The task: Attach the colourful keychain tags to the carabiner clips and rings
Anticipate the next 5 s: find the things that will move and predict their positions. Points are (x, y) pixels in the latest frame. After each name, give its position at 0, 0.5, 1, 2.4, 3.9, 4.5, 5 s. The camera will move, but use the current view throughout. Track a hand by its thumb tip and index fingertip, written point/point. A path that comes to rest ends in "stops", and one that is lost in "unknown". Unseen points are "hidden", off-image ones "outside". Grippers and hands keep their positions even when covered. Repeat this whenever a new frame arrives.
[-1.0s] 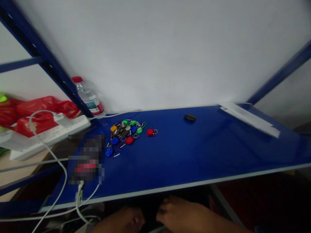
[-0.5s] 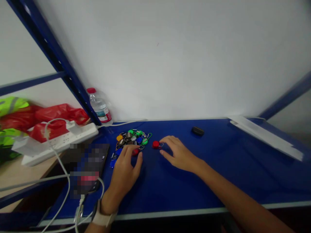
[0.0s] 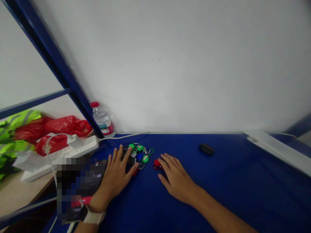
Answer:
red round keychain tag: (157, 164) (162, 159) (171, 154) (171, 154) (174, 152) (170, 155) (167, 162)
red carabiner clip: (161, 165) (159, 166) (169, 159) hidden (166, 157) (164, 155) (165, 161)
pile of colourful keychains: (132, 156) (147, 149) (152, 146) (145, 144) stops
green round keychain tag with clip: (146, 159) (156, 155) (162, 152) stops
left hand: (135, 163)/(131, 148) (151, 156)/(149, 142) (154, 149)/(154, 139) (165, 161)/(164, 157) (164, 159)/(164, 158) (161, 156)/(162, 158) (160, 155)/(162, 156)
right hand: (160, 174)/(157, 160) (163, 166)/(160, 154) (173, 156)/(169, 150) (177, 154)/(175, 154) (180, 151)/(177, 152) (176, 155)/(172, 157) (173, 159)/(170, 161)

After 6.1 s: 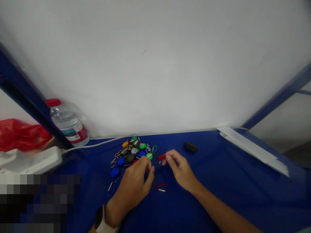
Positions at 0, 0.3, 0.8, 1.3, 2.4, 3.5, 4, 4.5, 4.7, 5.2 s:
red round keychain tag: (162, 157) (158, 164) (156, 166) (156, 167) (148, 158) (155, 165) (154, 164) (153, 163) (152, 162) (149, 161)
silver key ring: hidden hidden (160, 168) (159, 169) (166, 159) (164, 196) stops
left hand: (152, 168)/(151, 172) (155, 172)/(159, 163) (157, 173)/(161, 158) (158, 174)/(160, 163) (151, 163)/(149, 154) (159, 170)/(157, 163) (158, 169)/(156, 162) (158, 168)/(156, 161) (157, 167)/(154, 161) (155, 164)/(152, 160)
right hand: (166, 155)/(164, 161) (162, 160)/(160, 168) (163, 159)/(159, 162) (160, 166)/(163, 173) (167, 157)/(169, 164) (162, 165)/(162, 169) (163, 165)/(162, 168) (161, 168)/(161, 169) (161, 167)/(160, 167) (163, 168)/(157, 168)

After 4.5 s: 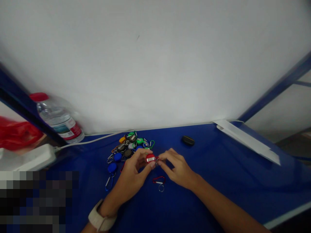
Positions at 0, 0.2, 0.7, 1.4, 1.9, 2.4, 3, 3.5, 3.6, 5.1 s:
left hand: (156, 162)/(153, 156) (154, 161)/(151, 156) (152, 158)/(149, 155) (154, 161)/(153, 158) (155, 162)/(153, 158) (156, 165)/(155, 161) (156, 166)/(157, 164) (155, 164)/(157, 162) stops
right hand: (159, 162)/(158, 163) (159, 161)/(158, 161) (160, 162)/(155, 162) (158, 162)/(152, 159) (160, 160)/(159, 162) (162, 153)/(162, 159) (156, 158)/(157, 163) (156, 159)/(156, 165) (156, 159)/(156, 166) (159, 154)/(160, 166)

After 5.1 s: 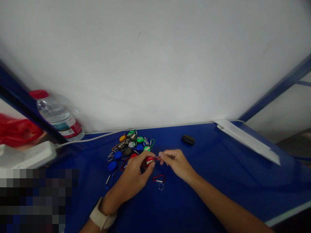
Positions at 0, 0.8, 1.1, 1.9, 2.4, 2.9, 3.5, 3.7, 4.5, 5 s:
right hand: (159, 153)/(160, 165) (159, 155)/(163, 164) (158, 154)/(163, 163) (157, 161)/(165, 168) (158, 166)/(162, 170) (159, 176)/(162, 176) (161, 180)/(162, 177) (162, 192)/(160, 176) (160, 183)/(161, 177) (160, 182)/(163, 179)

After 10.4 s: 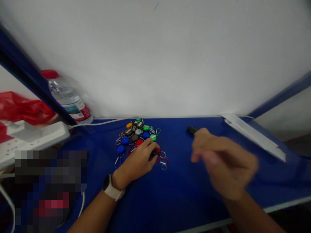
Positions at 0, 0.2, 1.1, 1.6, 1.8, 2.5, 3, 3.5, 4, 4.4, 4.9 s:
red round keychain tag: (156, 151) (157, 151) (164, 147) (164, 145) (164, 144) (164, 143) (165, 143) (165, 143) hidden hidden hidden
green round keychain tag with clip: (153, 138) (153, 138) (153, 138) (153, 138) (153, 138) (153, 138) (153, 138) (153, 138) (153, 147) (162, 145) (163, 148)
left hand: (156, 154)/(161, 151) (155, 155)/(160, 151) (153, 150)/(158, 148) (152, 150)/(158, 145) (151, 149)/(158, 145) (153, 156)/(160, 154) (146, 145)/(152, 145) (146, 144)/(146, 141) (153, 139)/(154, 142) (156, 136)/(154, 140) (161, 153)/(167, 143)
right hand: (201, 161)/(199, 164) (159, 151)/(158, 148) (166, 143)/(165, 145) (164, 145)/(164, 144) (165, 144)/(164, 145) (169, 141)/(165, 142) (172, 140)/(167, 140) (170, 140)/(165, 143) (158, 151)/(156, 144) (159, 147)/(156, 145) (161, 147)/(159, 141)

